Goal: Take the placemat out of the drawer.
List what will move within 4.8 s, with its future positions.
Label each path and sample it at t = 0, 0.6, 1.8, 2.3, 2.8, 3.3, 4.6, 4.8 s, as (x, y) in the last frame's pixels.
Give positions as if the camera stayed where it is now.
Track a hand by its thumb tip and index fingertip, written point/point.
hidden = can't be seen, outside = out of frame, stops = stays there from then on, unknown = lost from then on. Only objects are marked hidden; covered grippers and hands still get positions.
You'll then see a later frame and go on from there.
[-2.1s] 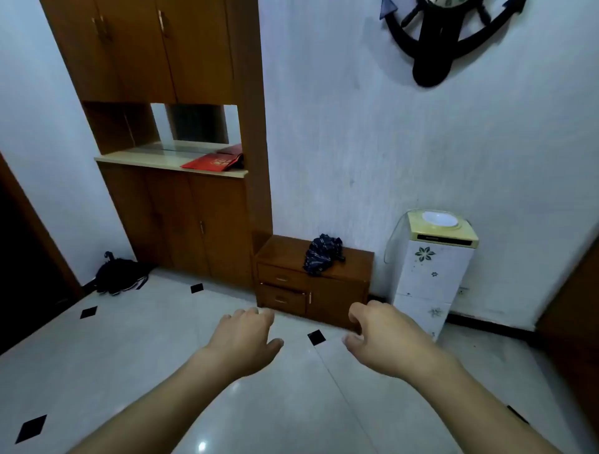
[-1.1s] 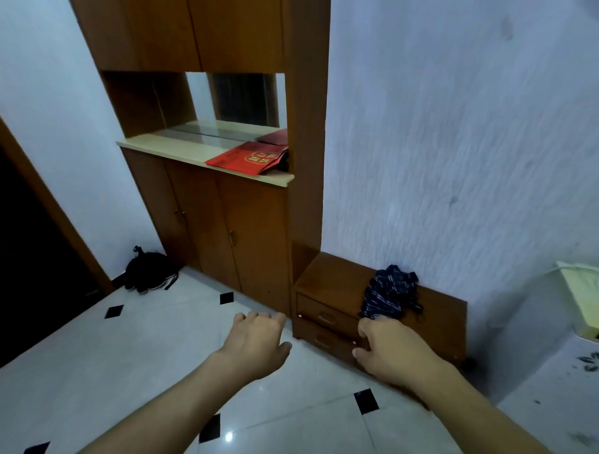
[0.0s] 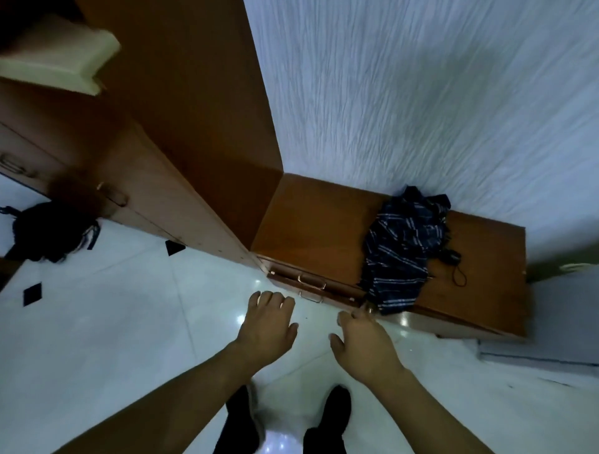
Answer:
wooden drawer: (311, 279) (316, 285) (307, 324) (313, 296) stops
pink floral placemat: hidden hidden (301, 295) (301, 296) (303, 298) (303, 298) (293, 309) (287, 316)
left hand: (299, 323)/(291, 302) (304, 298)/(305, 282) (277, 374)/(280, 354) (282, 318)/(268, 304) (276, 315)/(262, 300) (273, 306)/(261, 284) (254, 314)/(245, 321) (241, 321)/(230, 329)
right hand: (330, 330)/(337, 319) (306, 301)/(310, 286) (279, 365)/(288, 355) (312, 315)/(325, 313) (311, 330)/(331, 327) (311, 328)/(325, 329) (328, 335)/(326, 343) (327, 340)/(327, 351)

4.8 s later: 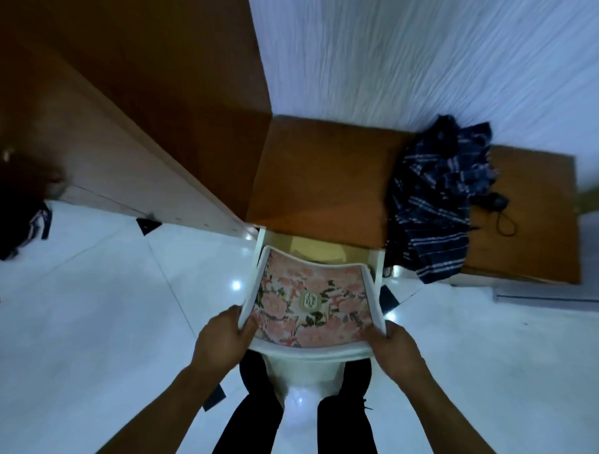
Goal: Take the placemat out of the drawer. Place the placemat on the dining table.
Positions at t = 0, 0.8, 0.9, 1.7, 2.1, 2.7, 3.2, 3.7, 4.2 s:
pink floral placemat: (311, 301) outside outside hidden hidden hidden hidden hidden hidden
right hand: (367, 325)/(368, 338) outside outside unknown

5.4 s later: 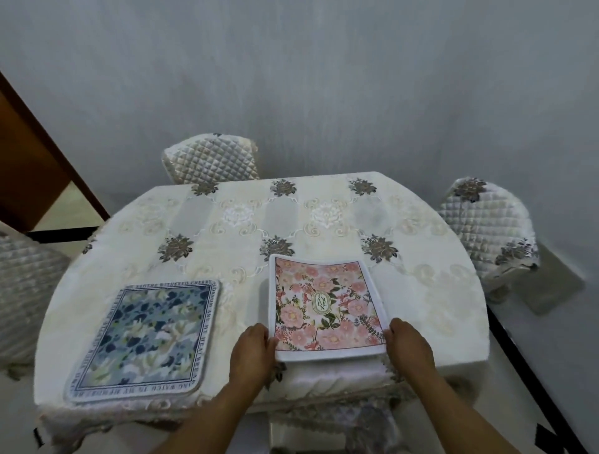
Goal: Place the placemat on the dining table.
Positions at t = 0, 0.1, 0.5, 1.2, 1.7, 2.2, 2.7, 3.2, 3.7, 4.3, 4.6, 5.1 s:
blue floral placemat: (150, 335) (150, 335) (150, 335) (150, 335) (150, 335) (150, 335) (150, 335) (157, 335) (150, 334) (206, 339) (333, 405) outside
left hand: (274, 336)/(267, 345) (274, 339)/(268, 347) (299, 355)/(287, 333) (305, 340)/(291, 315) (311, 280)/(303, 265) (302, 332)/(290, 311) (238, 353)/(221, 331) (77, 375)/(65, 376) (71, 367)/(66, 374) (126, 351)/(105, 365) (248, 410)/(222, 425) outside
right hand: (388, 328)/(395, 339) (382, 332)/(387, 342) (349, 340)/(356, 324) (346, 330)/(347, 310) (328, 280)/(329, 264) (355, 334)/(358, 314) (308, 350)/(314, 335) (190, 356)/(197, 362) (182, 357)/(183, 370) (254, 372)/(260, 386) outside outside

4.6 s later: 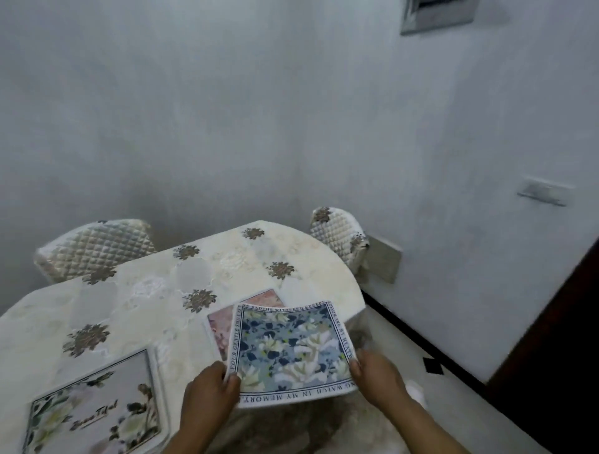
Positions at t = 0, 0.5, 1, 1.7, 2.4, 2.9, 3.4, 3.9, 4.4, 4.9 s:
blue floral placemat: (285, 349) (444, 328) (462, 267) (393, 217) (316, 210) (312, 232) (300, 246) (296, 252) stops
left hand: (233, 373)/(220, 388) (398, 346)/(394, 356) (426, 273)/(424, 279) (386, 230)/(390, 234) (323, 223)/(328, 223) (334, 242)/(340, 241) (324, 254)/(329, 256) (316, 252)/(311, 259) (314, 251)/(306, 259) (283, 263)/(274, 271)
right hand: (350, 358)/(353, 362) (525, 342)/(525, 349) (523, 275)/(524, 283) (424, 213)/(425, 218) (332, 200)/(336, 201) (306, 216)/(307, 215) (296, 229)/(299, 228) (305, 243)/(295, 246) (300, 245)/(288, 248) (277, 255)/(264, 261)

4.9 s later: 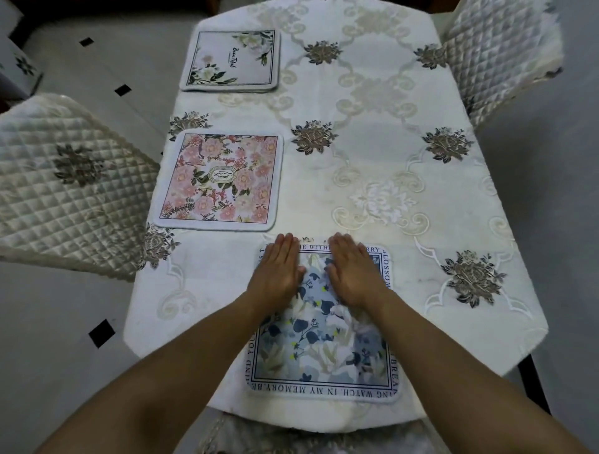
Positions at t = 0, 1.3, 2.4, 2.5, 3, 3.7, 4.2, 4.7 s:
left hand: (302, 264)/(294, 238) (59, 409)/(54, 385) outside outside outside outside outside outside
right hand: (329, 262)/(333, 237) (173, 376)/(195, 368) outside outside outside outside outside (145, 20)/(147, 27)

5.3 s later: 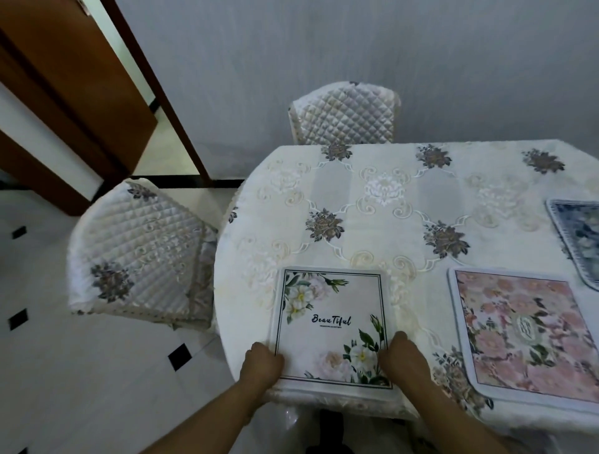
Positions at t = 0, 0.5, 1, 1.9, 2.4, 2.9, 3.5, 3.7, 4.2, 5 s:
white placemat with corner flowers and 'Beautiful' script: (331, 324) (326, 326) (158, 303) outside (23, 155) (112, 109) (206, 81) (225, 87) (295, 103) (359, 159)
left hand: (277, 360)/(267, 358) (274, 362)/(272, 365) (76, 346)/(82, 342) outside outside (67, 109)/(62, 113) (183, 72)/(179, 74) (212, 69)/(211, 73) (291, 73)/(294, 78) (396, 140)/(398, 138)
right hand: (386, 348)/(393, 350) (377, 348)/(377, 363) (203, 319)/(207, 337) (26, 213)/(28, 221) (42, 166)/(40, 176) (125, 125)/(118, 131) (193, 101)/(185, 103) (199, 111)/(192, 113) (264, 130)/(255, 127) (324, 151)/(318, 146)

